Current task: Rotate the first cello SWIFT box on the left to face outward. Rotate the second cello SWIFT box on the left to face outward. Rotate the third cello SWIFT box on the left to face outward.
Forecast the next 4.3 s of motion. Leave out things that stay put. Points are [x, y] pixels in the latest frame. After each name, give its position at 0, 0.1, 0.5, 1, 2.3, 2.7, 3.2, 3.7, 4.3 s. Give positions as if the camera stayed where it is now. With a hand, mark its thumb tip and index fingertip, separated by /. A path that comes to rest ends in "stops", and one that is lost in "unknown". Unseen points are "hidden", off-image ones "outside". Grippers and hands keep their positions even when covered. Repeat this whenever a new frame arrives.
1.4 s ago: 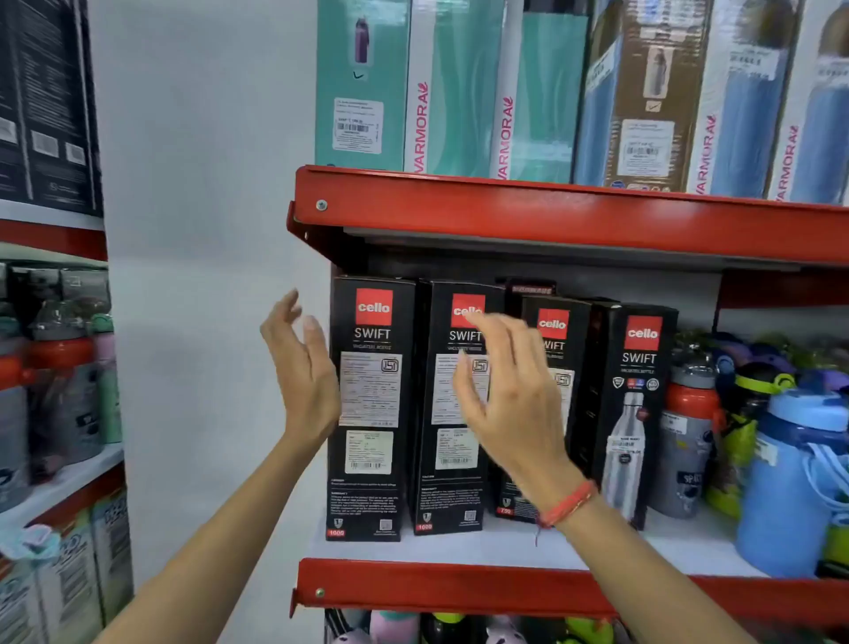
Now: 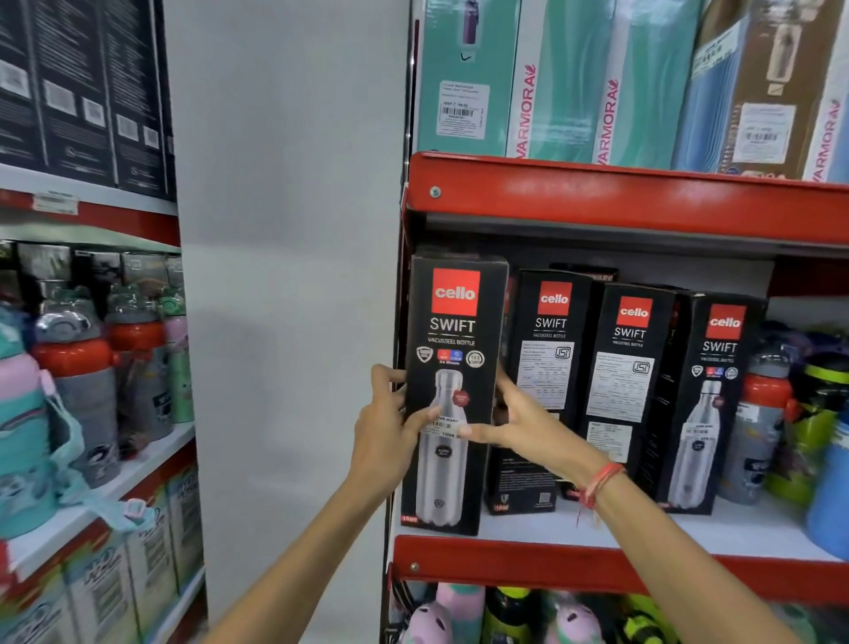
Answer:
medium black cello SWIFT box: [618, 394] [618, 394] [618, 394] [618, 394] [618, 394] [621, 394] [675, 405] [664, 408] [637, 407]
left hand: [433, 403]/[407, 384] [430, 406]/[414, 387] [431, 410]/[409, 387] [517, 406]/[520, 376] [534, 418]/[499, 351] [519, 441]/[525, 366] [631, 437]/[606, 390] [691, 467]/[617, 360] [642, 449]/[594, 364]
right hand: [455, 432]/[463, 360] [456, 432]/[475, 356] [492, 396]/[495, 375] [504, 411]/[594, 359] [561, 407]/[575, 334] [569, 411]/[645, 360] [634, 428]/[731, 356] [683, 440]/[705, 345] [641, 417]/[667, 345]

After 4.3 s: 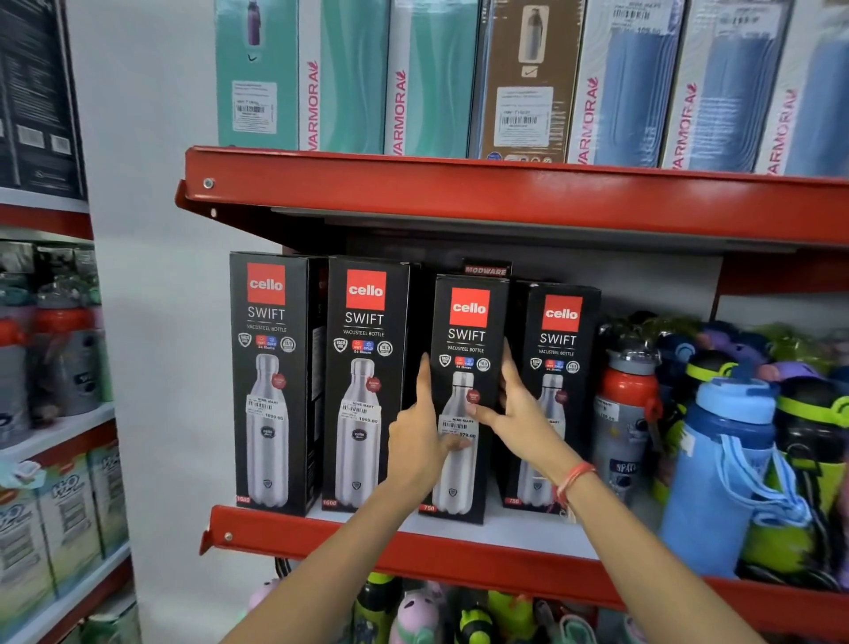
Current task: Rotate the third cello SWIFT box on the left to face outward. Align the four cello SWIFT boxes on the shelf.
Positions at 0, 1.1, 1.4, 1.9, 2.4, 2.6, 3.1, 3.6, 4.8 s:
left hand: [464, 439]/[418, 353] [186, 425]/[216, 390] [179, 435]/[204, 396] [320, 461]/[318, 419] [278, 456]/[313, 442] [254, 460]/[309, 446] [380, 454]/[404, 437] [422, 461]/[438, 452] [536, 452]/[518, 441]
right hand: [464, 407]/[503, 336] [234, 451]/[296, 407] [232, 467]/[289, 414] [357, 446]/[398, 415] [369, 462]/[402, 433] [369, 474]/[399, 438] [474, 452]/[477, 427] [473, 465]/[495, 432] [573, 447]/[581, 422]

